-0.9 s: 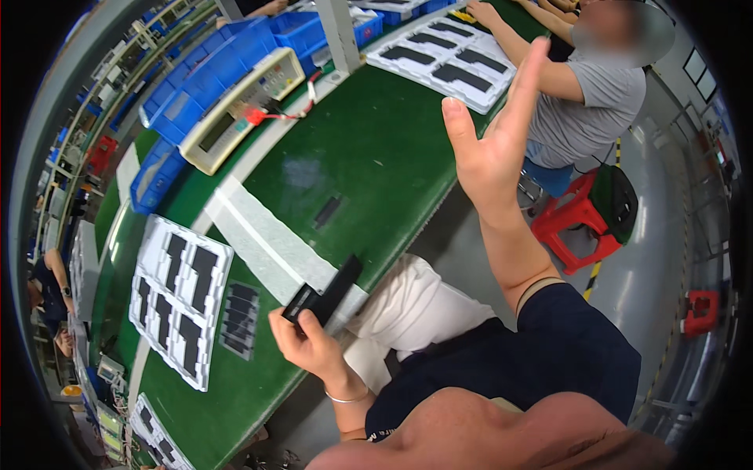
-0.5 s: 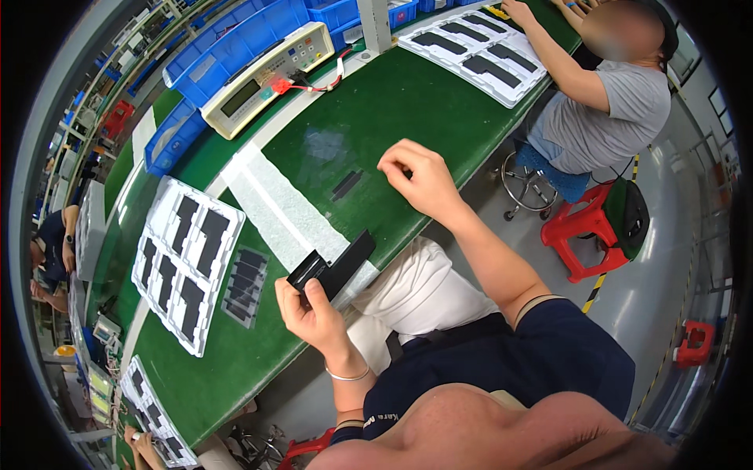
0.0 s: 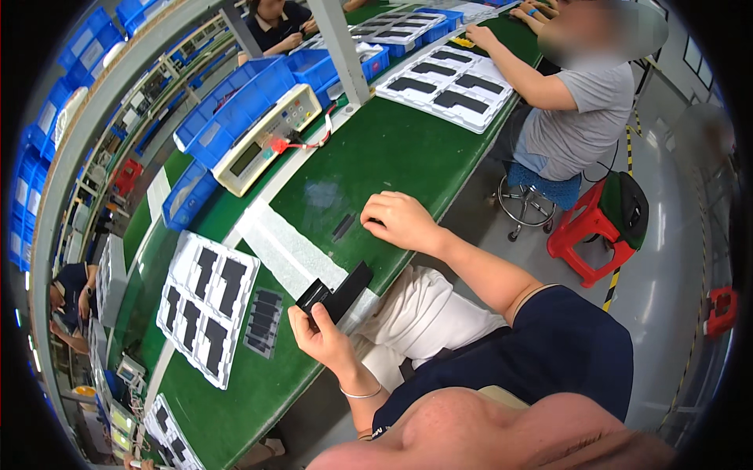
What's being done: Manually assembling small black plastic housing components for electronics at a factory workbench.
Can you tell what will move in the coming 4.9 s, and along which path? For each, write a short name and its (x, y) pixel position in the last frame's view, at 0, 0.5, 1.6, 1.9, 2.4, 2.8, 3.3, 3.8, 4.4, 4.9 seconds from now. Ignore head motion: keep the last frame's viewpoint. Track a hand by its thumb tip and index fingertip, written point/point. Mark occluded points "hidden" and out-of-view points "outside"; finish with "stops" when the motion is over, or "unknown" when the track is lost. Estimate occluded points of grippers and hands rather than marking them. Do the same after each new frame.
black L-shaped plastic housing: (335, 296) (337, 298) (348, 301) (350, 305) (354, 315) (345, 320) (358, 321) stops
left hand: (316, 304)/(320, 322) (313, 302)/(318, 314) (337, 297)/(333, 301) (340, 310)/(339, 309) (348, 314)/(346, 313) (340, 315)/(338, 316) (334, 318)/(340, 321) (332, 322)/(338, 322) (338, 318)/(341, 319) (339, 322)/(340, 312)
right hand: (368, 226)/(370, 224) (370, 235)/(368, 231) (345, 293)/(339, 278) (347, 300)/(340, 288) (344, 309)/(331, 293) (339, 313)/(320, 298) (351, 306)/(329, 296) (343, 283)/(344, 288) (333, 301)/(340, 297) (314, 307)/(323, 305)

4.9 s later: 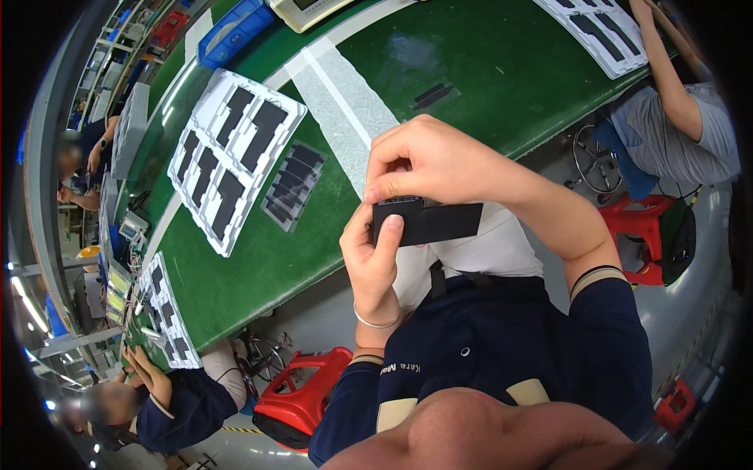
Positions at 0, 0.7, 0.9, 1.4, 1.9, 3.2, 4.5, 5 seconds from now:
black L-shaped plastic housing: (424, 221) (404, 200) (409, 197) (395, 194) (400, 185) (398, 200) (385, 202) (396, 200)
left hand: (393, 215)/(397, 201) (378, 201)/(381, 187) (386, 203)/(384, 185) (409, 194)/(410, 170) (409, 201)/(417, 188) (411, 205)/(418, 209) (401, 208)/(408, 203) (412, 205)/(414, 208)
right hand: (370, 189)/(381, 187) (381, 171)/(386, 168) (395, 172)/(396, 168) (418, 168)/(412, 161) (428, 157)/(419, 159) (643, 260)/(615, 261) (613, 249)/(592, 247) (426, 121)/(456, 126)

